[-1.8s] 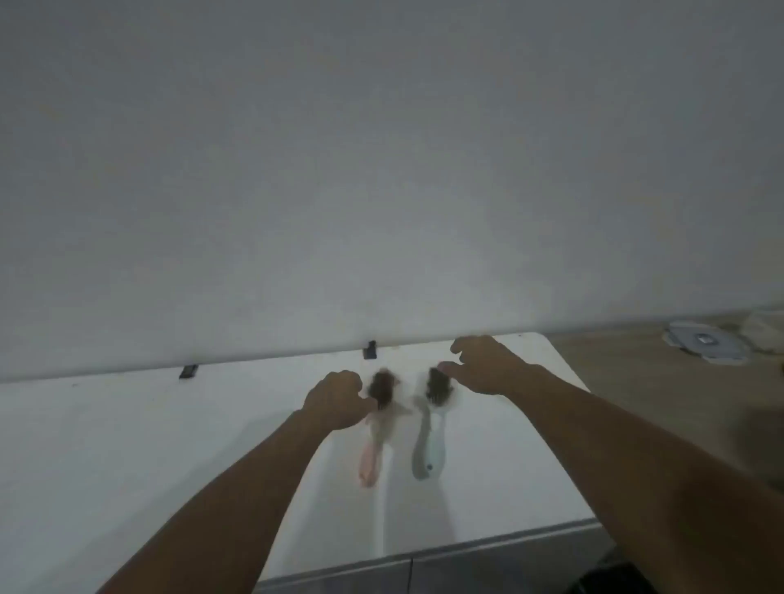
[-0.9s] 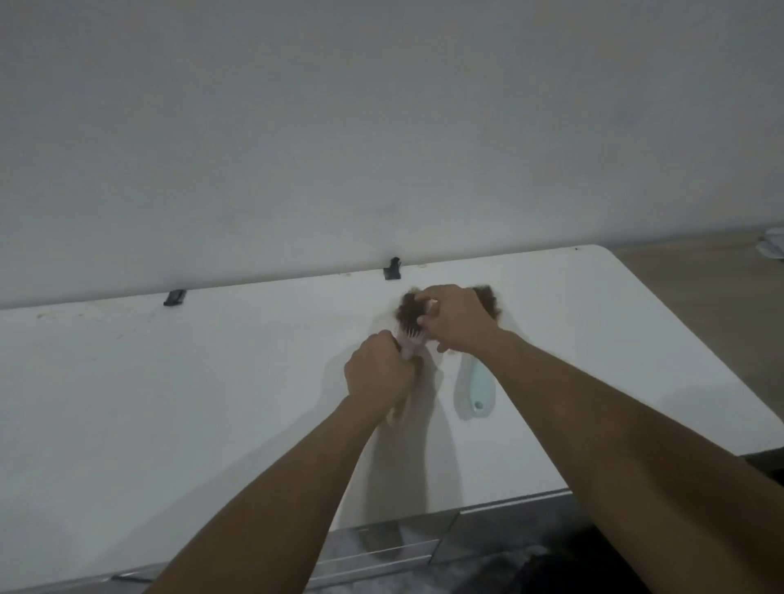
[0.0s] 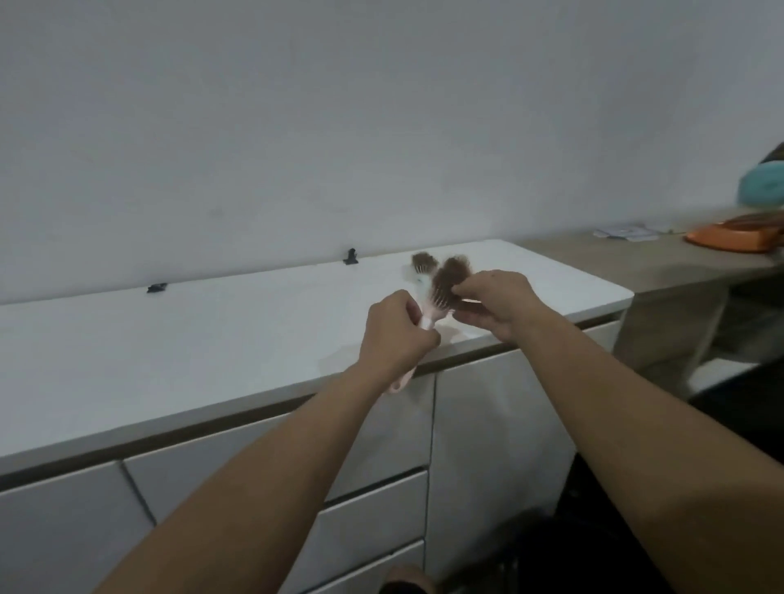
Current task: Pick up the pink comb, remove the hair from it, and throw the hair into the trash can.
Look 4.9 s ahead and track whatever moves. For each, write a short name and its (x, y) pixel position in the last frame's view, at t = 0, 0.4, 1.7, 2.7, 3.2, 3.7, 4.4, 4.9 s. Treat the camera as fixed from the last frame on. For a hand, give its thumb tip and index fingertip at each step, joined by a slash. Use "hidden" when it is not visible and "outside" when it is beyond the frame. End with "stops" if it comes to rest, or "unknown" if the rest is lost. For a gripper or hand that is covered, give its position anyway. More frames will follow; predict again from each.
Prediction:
pink comb: (426, 323) (489, 418) (563, 577) (567, 591) (570, 588) (571, 584) (562, 571) (558, 564)
clump of brown hair: (450, 280) (524, 375) (609, 563) (616, 583) (625, 586) (619, 585) (611, 572) (611, 566)
left hand: (432, 335)/(419, 324) (495, 436)/(483, 414) (596, 560)/(577, 590) (596, 584)/outside (601, 585)/outside (598, 580)/outside (590, 562)/(576, 588) (584, 550)/(574, 575)
right hand: (454, 295)/(459, 288) (525, 382)/(529, 373) (622, 574)/(613, 551) (626, 553)/(622, 541) (642, 559)/(636, 551) (625, 567)/(625, 555) (623, 577)/(620, 542) (625, 562)/(631, 559)

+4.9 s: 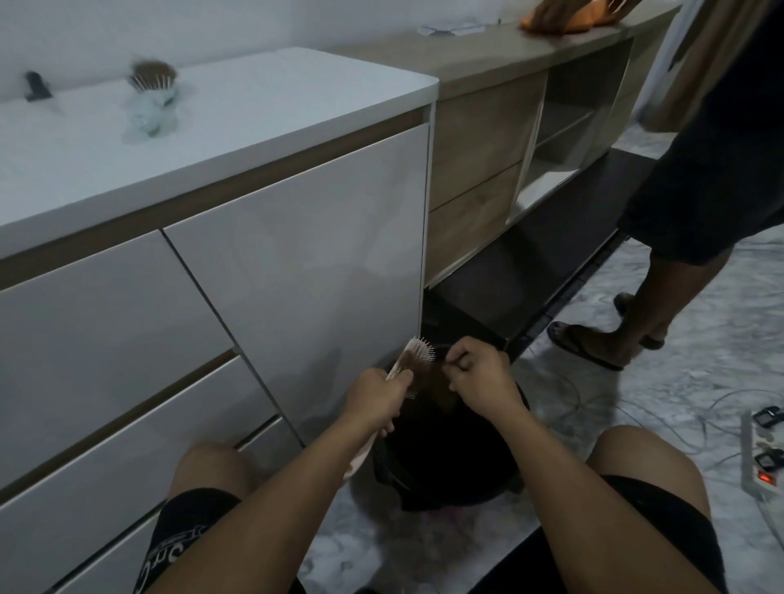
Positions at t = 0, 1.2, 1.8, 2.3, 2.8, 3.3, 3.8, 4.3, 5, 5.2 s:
pink comb: (388, 392) (387, 392) (388, 392) (389, 391) (387, 386) (391, 387) (388, 389) (390, 389) (393, 407) (393, 407)
clump of brown hair: (428, 377) (425, 377) (424, 378) (424, 380) (421, 387) (420, 386) (420, 382) (435, 373) (427, 390) (424, 396)
left hand: (408, 371)/(402, 396) (404, 368)/(401, 395) (406, 367)/(404, 394) (405, 366)/(403, 392) (408, 365)/(398, 392) (414, 376)/(409, 393) (408, 375)/(401, 393) (409, 381)/(402, 399) (404, 378)/(407, 399) (399, 389)/(408, 403)
right hand: (446, 368)/(447, 364) (448, 368)/(436, 364) (437, 377)/(437, 370) (436, 375)/(440, 372) (429, 384)/(436, 382) (425, 386)/(433, 379) (429, 388)/(434, 369) (446, 375)/(440, 367) (423, 394)/(414, 347) (423, 385)/(411, 372)

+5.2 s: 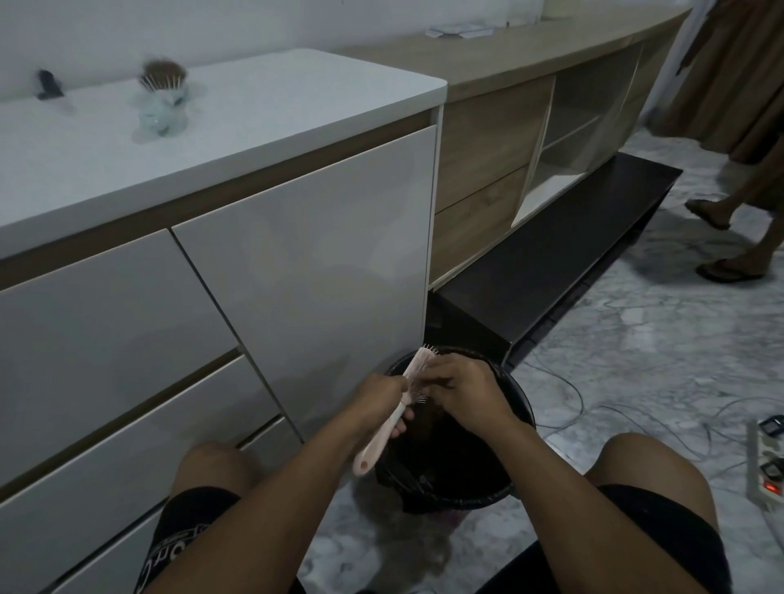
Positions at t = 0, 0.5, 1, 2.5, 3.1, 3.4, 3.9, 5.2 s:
pink comb: (397, 409) (400, 410) (398, 406) (410, 409) (401, 396) (390, 390) (397, 391) (404, 395)
clump of brown hair: (429, 399) (435, 399) (451, 411) (444, 428) (444, 428) (444, 428) hidden hidden
left hand: (403, 391)/(411, 405) (402, 397)/(411, 407) (397, 397)/(405, 399) (405, 406)/(415, 402) (397, 392)/(408, 387) (385, 385)/(397, 380) (404, 394)/(410, 385) (408, 410)/(413, 393)
right hand: (427, 388)/(415, 375) (431, 390)/(427, 372) (460, 375)/(452, 369) (459, 362)/(456, 363) (447, 381)/(434, 382) (461, 385)/(450, 397) (451, 366)/(446, 377) (415, 392)/(451, 355)

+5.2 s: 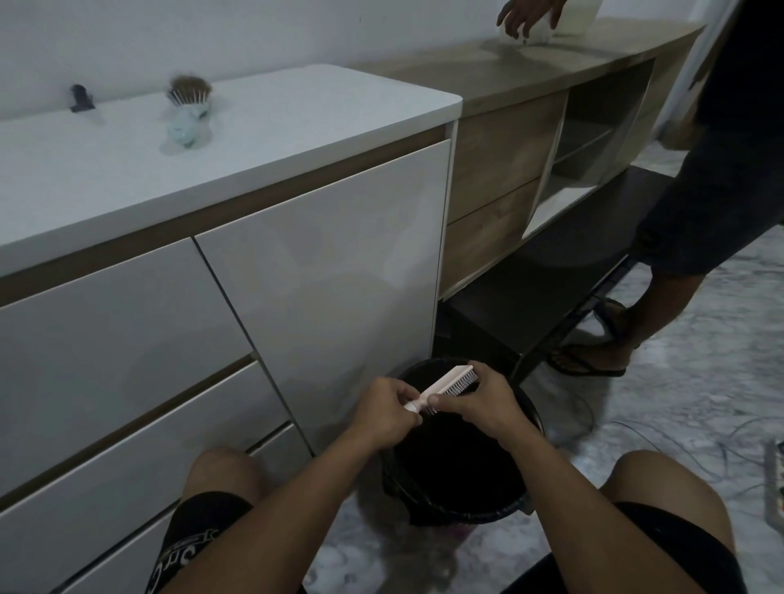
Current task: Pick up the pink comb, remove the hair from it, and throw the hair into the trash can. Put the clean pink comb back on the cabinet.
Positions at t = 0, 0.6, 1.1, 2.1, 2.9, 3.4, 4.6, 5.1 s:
pink comb: (414, 405) (411, 411) (413, 408) (422, 405) (409, 393) (372, 286) (96, 142) (79, 102)
left hand: (418, 420)/(424, 403) (412, 419)/(421, 408) (411, 396)/(424, 400) (428, 412)/(429, 398) (409, 405)/(421, 389) (369, 291)/(378, 271) (85, 146)/(64, 159) (87, 119)/(73, 105)
right hand: (426, 402)/(462, 366) (473, 354)/(465, 367) (454, 377)/(442, 358) (463, 352)/(474, 347) (462, 362)/(475, 347) (416, 232)/(425, 203) (99, 93)/(89, 81) (177, 57)/(151, 55)

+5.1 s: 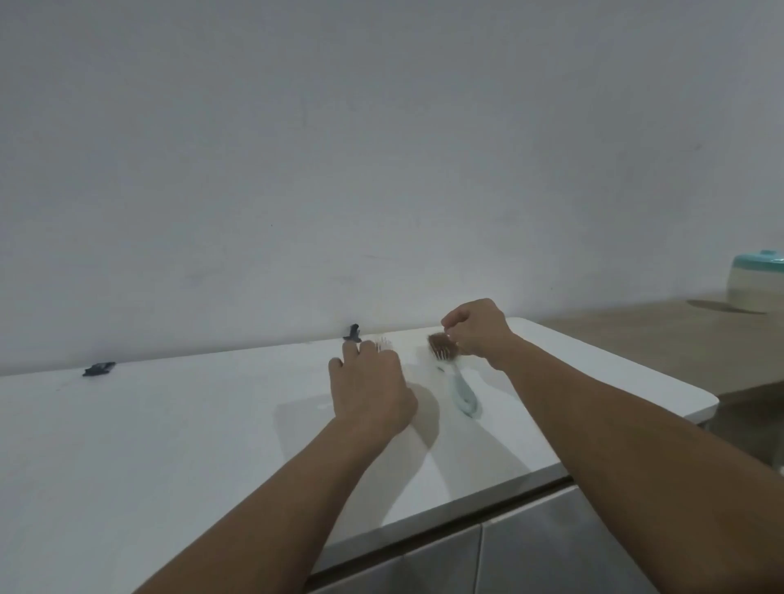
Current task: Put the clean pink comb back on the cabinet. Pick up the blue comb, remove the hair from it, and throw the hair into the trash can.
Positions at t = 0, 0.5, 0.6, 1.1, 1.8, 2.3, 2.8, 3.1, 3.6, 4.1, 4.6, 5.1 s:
pink comb: (382, 355) (378, 379) stops
light blue comb: (457, 378) (456, 373) (454, 374) (496, 371) (646, 509) outside outside outside outside outside outside outside
clump of brown hair: (442, 344) (452, 342) (454, 343) (503, 316) (661, 421) outside outside outside outside outside outside outside
left hand: (400, 380)/(389, 364) (460, 378)/(450, 373) (460, 380)/(451, 375) (504, 400)/(498, 369) (700, 470)/(671, 496) outside outside outside outside outside outside outside
right hand: (460, 333)/(444, 330) (468, 352)/(459, 343) (467, 354)/(462, 346) (522, 334)/(529, 317) (701, 470)/(697, 416) outside outside outside outside outside outside outside

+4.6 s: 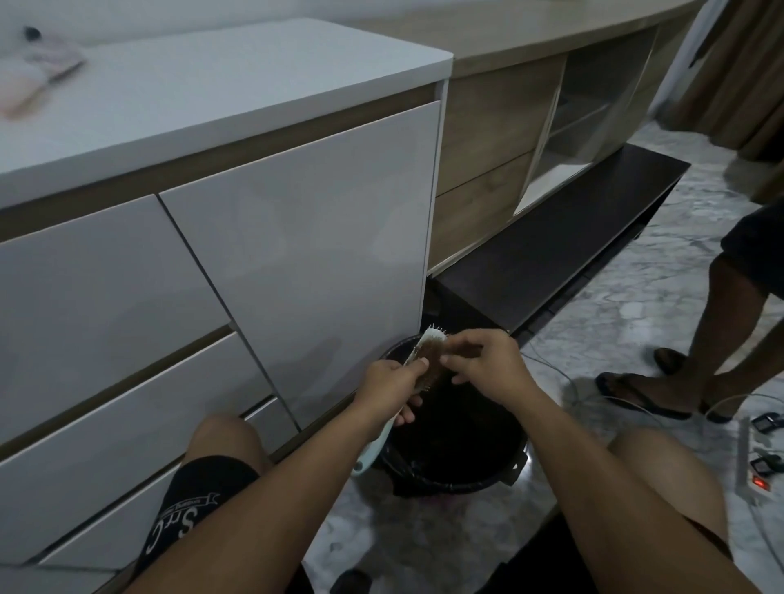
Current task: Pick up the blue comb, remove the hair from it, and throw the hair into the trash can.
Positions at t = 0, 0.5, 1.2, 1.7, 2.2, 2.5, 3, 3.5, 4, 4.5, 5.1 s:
light blue comb: (401, 396) (397, 398) (400, 389) (400, 392) (401, 386) (401, 381) (402, 380) (395, 375) (397, 375) stops
clump of brown hair: (432, 361) (427, 366) (427, 348) (427, 353) (425, 343) (424, 339) (423, 337) (419, 336) (422, 339) (422, 342) (432, 351)
left hand: (426, 361)/(420, 383) (419, 366)/(415, 384) (409, 351)/(415, 365) (413, 354)/(418, 370) (410, 345)/(417, 360) (406, 337)/(415, 356) (403, 338)/(413, 355) (403, 334)/(408, 355) (405, 343)/(413, 354) (402, 344)/(407, 362) (408, 341)/(412, 361)
right hand: (442, 358)/(440, 346) (439, 355)/(435, 336) (433, 360)/(447, 338) (436, 354)/(434, 335) (424, 370)/(424, 334) (442, 348)/(445, 341) (440, 351)/(446, 349) (430, 355)/(432, 354) (419, 364)/(433, 343) (436, 357)/(438, 348) (427, 357)/(441, 338)

